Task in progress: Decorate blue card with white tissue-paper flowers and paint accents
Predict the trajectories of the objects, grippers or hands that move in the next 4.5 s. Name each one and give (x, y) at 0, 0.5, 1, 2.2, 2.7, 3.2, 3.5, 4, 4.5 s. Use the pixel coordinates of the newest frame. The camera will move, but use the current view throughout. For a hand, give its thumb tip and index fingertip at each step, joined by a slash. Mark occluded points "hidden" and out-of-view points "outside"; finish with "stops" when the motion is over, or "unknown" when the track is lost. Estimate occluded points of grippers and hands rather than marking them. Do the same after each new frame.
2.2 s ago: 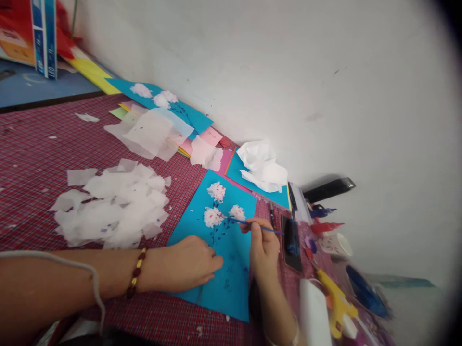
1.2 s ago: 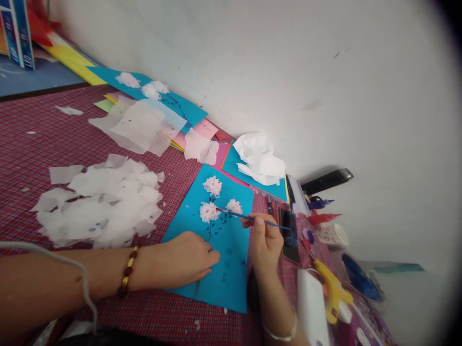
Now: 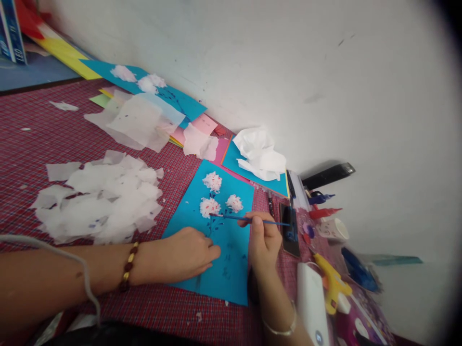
thin blue paintbrush: (250, 220) (249, 220) (244, 219) (239, 219) (238, 220) (238, 218) (231, 218) (237, 216) (264, 214)
right hand: (257, 218)/(246, 219) (257, 217)/(245, 218) (251, 217)/(241, 217) (244, 218)/(234, 217) (242, 222)/(233, 219) (240, 222)/(232, 216) (235, 224)/(226, 219) (239, 219)/(231, 215) (272, 211)/(262, 213)

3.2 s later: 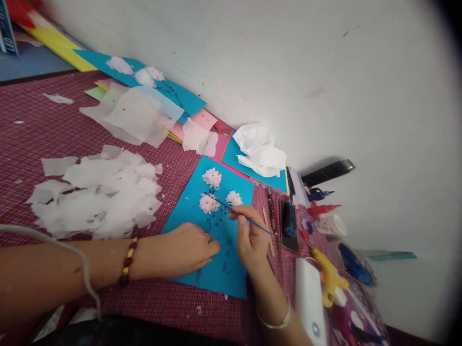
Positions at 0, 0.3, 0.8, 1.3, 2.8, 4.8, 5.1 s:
blue card with three tissue flowers: (212, 228) (212, 228) (212, 228) (215, 223) (232, 245) (258, 205) (261, 170)
thin blue paintbrush: (238, 213) (230, 214) (237, 211) (264, 210) (253, 270) hidden (299, 219)
left hand: (207, 258)/(205, 256) (206, 257)/(205, 256) (206, 257)/(205, 256) (207, 258)/(205, 256) (198, 233)/(191, 216) (271, 217)/(253, 212) (267, 162)/(248, 159)
right hand: (240, 218)/(231, 212) (234, 219)/(225, 214) (239, 214)/(230, 211) (272, 207)/(262, 208) (281, 264)/(272, 266) unknown

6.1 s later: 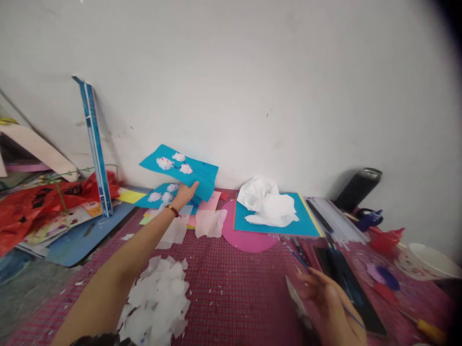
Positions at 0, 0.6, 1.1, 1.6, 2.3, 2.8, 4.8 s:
blue card with three tissue flowers: (185, 170) (193, 176) (192, 180) (157, 181) (240, 295) (256, 279) hidden
thin blue paintbrush: (325, 286) (329, 286) (333, 287) (333, 289) (333, 283) (342, 297) (435, 254)
left hand: (199, 183)/(196, 181) (197, 194)/(197, 191) (201, 213)/(201, 199) (181, 189)/(181, 194) (209, 298)/(225, 298) (221, 302)/(233, 294) unknown
right hand: (329, 285)/(311, 273) (331, 287)/(314, 274) (334, 287)/(316, 274) (332, 287)/(315, 275) (340, 287)/(321, 274) (330, 280)/(311, 269) (424, 268)/(417, 266)

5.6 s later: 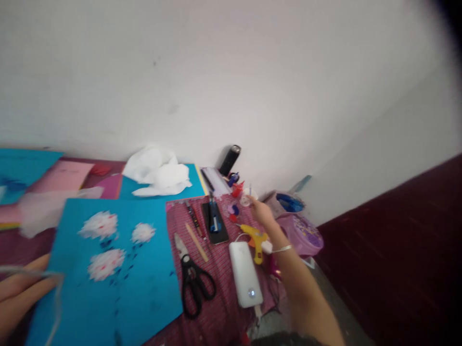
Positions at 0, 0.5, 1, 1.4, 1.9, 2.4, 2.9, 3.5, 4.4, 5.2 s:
blue card with three tissue flowers: hidden (117, 281) (106, 290) (104, 290) (92, 280) (104, 284) (99, 290) (92, 295) (98, 295) (85, 306)
pointed wooden craft stick: (196, 242) (196, 242) (196, 242) (196, 242) (196, 242) (194, 233) (172, 231) (101, 247) (115, 238) (119, 250)
right hand: (257, 206)/(252, 197) (177, 225)/(172, 227) (115, 243)/(116, 241) (138, 224)/(136, 230) (192, 209)/(193, 217) (203, 245)/(194, 235) (165, 231)/(170, 225) (99, 248)/(72, 251) (108, 240)/(90, 244) (101, 252)/(86, 257)

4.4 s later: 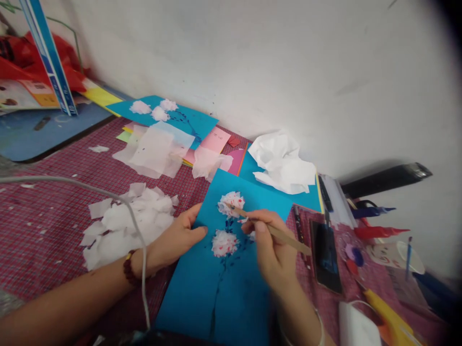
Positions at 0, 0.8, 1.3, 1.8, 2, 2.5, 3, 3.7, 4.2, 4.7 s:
blue card with three tissue flowers: (224, 258) (222, 266) (219, 266) (219, 266) (218, 264) (221, 260) (219, 258) (219, 260) stops
pointed wooden craft stick: (269, 229) hidden hidden hidden hidden hidden hidden hidden (281, 272) (274, 262)
left hand: (214, 232)/(218, 206) (211, 238)/(218, 208) (216, 224)/(222, 215) (215, 222)/(217, 224) (215, 221)/(218, 224) (211, 214)/(216, 205) (212, 215)/(216, 204) (216, 219)/(217, 205) (219, 227)/(220, 211) (218, 226)/(219, 209)
right hand: (257, 223)/(243, 217) (250, 232)/(238, 228) (249, 235)/(237, 228) (253, 227)/(242, 222) (250, 223)/(240, 220) (280, 213)/(273, 210) (271, 212)/(261, 211) (261, 215)/(251, 216) (266, 214)/(255, 213) (261, 215)/(252, 218)

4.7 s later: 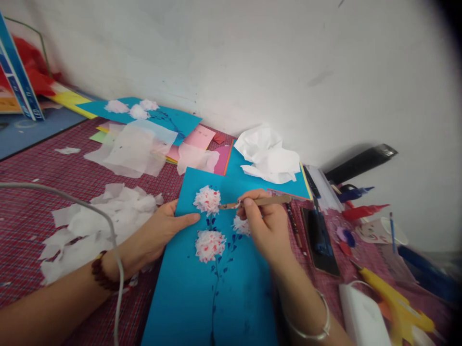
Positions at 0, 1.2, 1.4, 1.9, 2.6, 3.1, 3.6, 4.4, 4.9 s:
blue card with three tissue flowers: (213, 258) (213, 257) (213, 258) (214, 257) (211, 255) (211, 254) (209, 253) (209, 249) (210, 247)
pointed wooden craft stick: (255, 203) (253, 208) (252, 207) (250, 209) (262, 208) (286, 213) (277, 216) (279, 215) (293, 216)
left hand: (207, 217)/(207, 203) (208, 215)/(208, 204) (207, 216)/(208, 204) (209, 219)/(210, 205) (205, 218)/(208, 206) (205, 217)/(204, 201) (204, 214)/(203, 200) (202, 213)/(201, 195) (203, 212)/(202, 195)
right hand: (249, 199)/(242, 203) (243, 205)/(233, 208) (243, 205)/(234, 208) (238, 208)/(229, 207) (255, 204)/(244, 203) (281, 209)/(271, 210) (269, 213)/(260, 211) (273, 210)/(265, 210) (282, 210)/(270, 210)

